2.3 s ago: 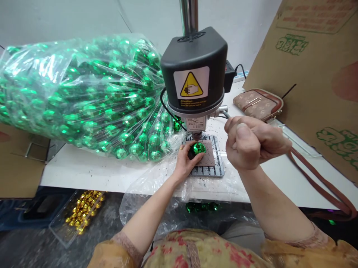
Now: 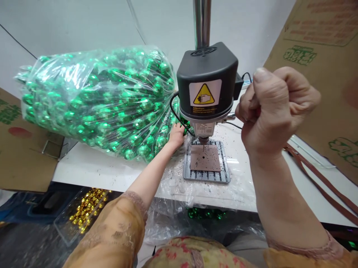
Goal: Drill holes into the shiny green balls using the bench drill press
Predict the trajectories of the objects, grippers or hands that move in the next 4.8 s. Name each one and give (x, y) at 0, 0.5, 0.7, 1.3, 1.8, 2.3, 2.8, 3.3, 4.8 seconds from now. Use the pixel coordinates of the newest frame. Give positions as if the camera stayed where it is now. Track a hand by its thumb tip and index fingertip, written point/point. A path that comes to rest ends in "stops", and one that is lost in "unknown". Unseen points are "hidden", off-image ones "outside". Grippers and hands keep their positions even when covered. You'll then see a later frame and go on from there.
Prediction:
shiny green ball: hidden (188, 149) (196, 150) (202, 153) (205, 154) (205, 154) (205, 154) (205, 155) hidden
drill press feed lever: (238, 114) (239, 116) (242, 116) (244, 116) (241, 119) (238, 123) (238, 123) (237, 124) (240, 114)
right hand: (257, 72)/(262, 109) (256, 72)/(260, 112) (258, 68)/(262, 111) (278, 65)/(261, 109) (257, 83)/(263, 122) (252, 117)/(259, 143) (244, 130)/(255, 152) (239, 137)/(255, 158) (252, 68)/(262, 105)

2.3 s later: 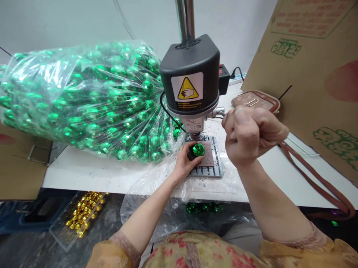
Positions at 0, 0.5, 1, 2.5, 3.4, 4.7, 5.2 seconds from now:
shiny green ball: hidden hidden hidden hidden (187, 146) (198, 150) (198, 150)
drill press feed lever: (224, 118) (225, 118) (225, 119) (225, 108) (226, 110) (224, 116) (223, 117)
left hand: (203, 155)/(197, 143) (203, 155)/(196, 144) (203, 155)/(196, 143) (176, 141)/(182, 138) (188, 146)/(185, 139) (202, 155)/(196, 143) (202, 155)/(196, 143)
right hand: (235, 111)/(245, 136) (230, 124)/(242, 145) (226, 132)/(243, 151) (233, 60)/(246, 98) (238, 55)/(247, 102) (237, 94)/(245, 128) (234, 116)/(246, 140)

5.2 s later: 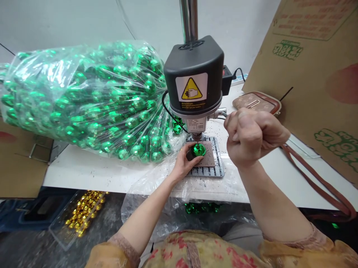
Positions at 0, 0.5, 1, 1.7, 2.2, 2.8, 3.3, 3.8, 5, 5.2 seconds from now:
shiny green ball: (199, 150) (199, 151) (199, 151) (204, 221) hidden hidden hidden hidden hidden hidden
shiny green ball: hidden hidden hidden hidden (177, 130) (176, 138) (193, 145) (199, 151) stops
drill press feed lever: (226, 118) (227, 118) (227, 115) (227, 109) (226, 111) (228, 111) (230, 111) (229, 112) (226, 118) (226, 118)
left hand: (203, 156)/(197, 144) (203, 156)/(197, 144) (202, 156)/(196, 144) (203, 239)/(217, 238) (178, 136)/(182, 132) (176, 139)/(172, 130) (196, 148)/(186, 142) (203, 157)/(197, 144) stops
right hand: (237, 117)/(248, 141) (231, 127)/(244, 148) unknown

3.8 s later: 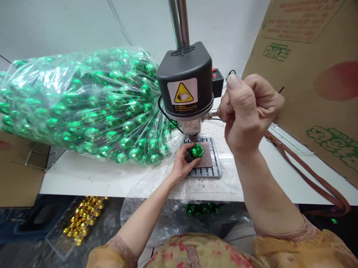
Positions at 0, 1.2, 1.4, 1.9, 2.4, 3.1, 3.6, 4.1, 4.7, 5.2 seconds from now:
shiny green ball: (197, 152) (197, 152) (197, 151) (197, 151) (197, 152) (199, 215) hidden hidden hidden hidden
drill press feed lever: (219, 113) (218, 119) (218, 119) (219, 120) (218, 119) (218, 114) (217, 114) (216, 113) (218, 116) (219, 115)
left hand: (200, 157)/(195, 146) (201, 156)/(194, 145) (201, 156)/(194, 145) (202, 156)/(194, 145) (202, 156)/(194, 145) (200, 232)/(207, 231) (177, 129)/(180, 127) unknown
right hand: (228, 74)/(237, 114) (228, 113)/(239, 137) (228, 116)/(240, 139) (225, 129)/(238, 147) (227, 117)/(238, 141) (227, 77)/(240, 113) (229, 82)/(237, 116) (227, 86)/(239, 120) (228, 84)/(238, 119) (228, 83)/(239, 120)

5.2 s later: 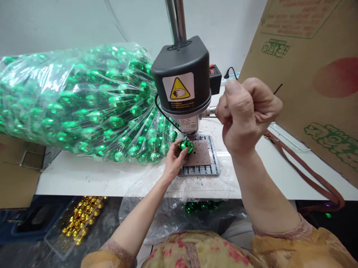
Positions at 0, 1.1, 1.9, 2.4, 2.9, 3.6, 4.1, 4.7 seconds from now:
shiny green ball: (186, 147) (195, 150) (195, 150) (195, 150) (196, 149) (192, 151) (185, 156) hidden
left hand: (188, 147)/(183, 140) (199, 154)/(192, 143) (199, 155)/(193, 143) (199, 155)/(192, 143) (199, 155)/(192, 143) (196, 156)/(188, 153) (191, 159)/(180, 160) (199, 225)/(207, 224)
right hand: (226, 78)/(238, 117) (228, 83)/(238, 118) (227, 109)/(238, 134) (222, 124)/(236, 142) (220, 119)/(234, 142) (231, 35)/(235, 91) (229, 42)/(235, 89) (227, 39)/(233, 90)

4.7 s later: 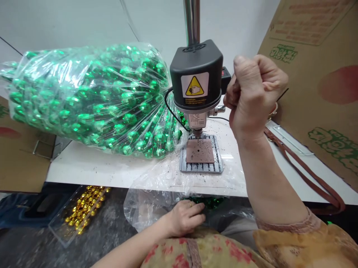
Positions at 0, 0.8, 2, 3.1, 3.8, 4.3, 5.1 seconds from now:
shiny green ball: hidden (175, 131) (198, 144) (199, 147) (200, 147) (199, 146) (194, 172)
drill press feed lever: (228, 105) (228, 103) (229, 102) (225, 112) (225, 113) (225, 109) (226, 107)
left hand: (199, 218)/(207, 218) (180, 134)/(178, 127) (202, 150)/(195, 139) (204, 151)/(197, 141) (204, 152)/(197, 141) (204, 151)/(196, 141) (203, 182)/(192, 169)
right hand: (241, 43)/(243, 89) (241, 45)/(243, 91) (238, 49)/(247, 93) (237, 102)/(244, 129) (230, 119)/(241, 139) (235, 89)/(240, 120) (240, 52)/(247, 96)

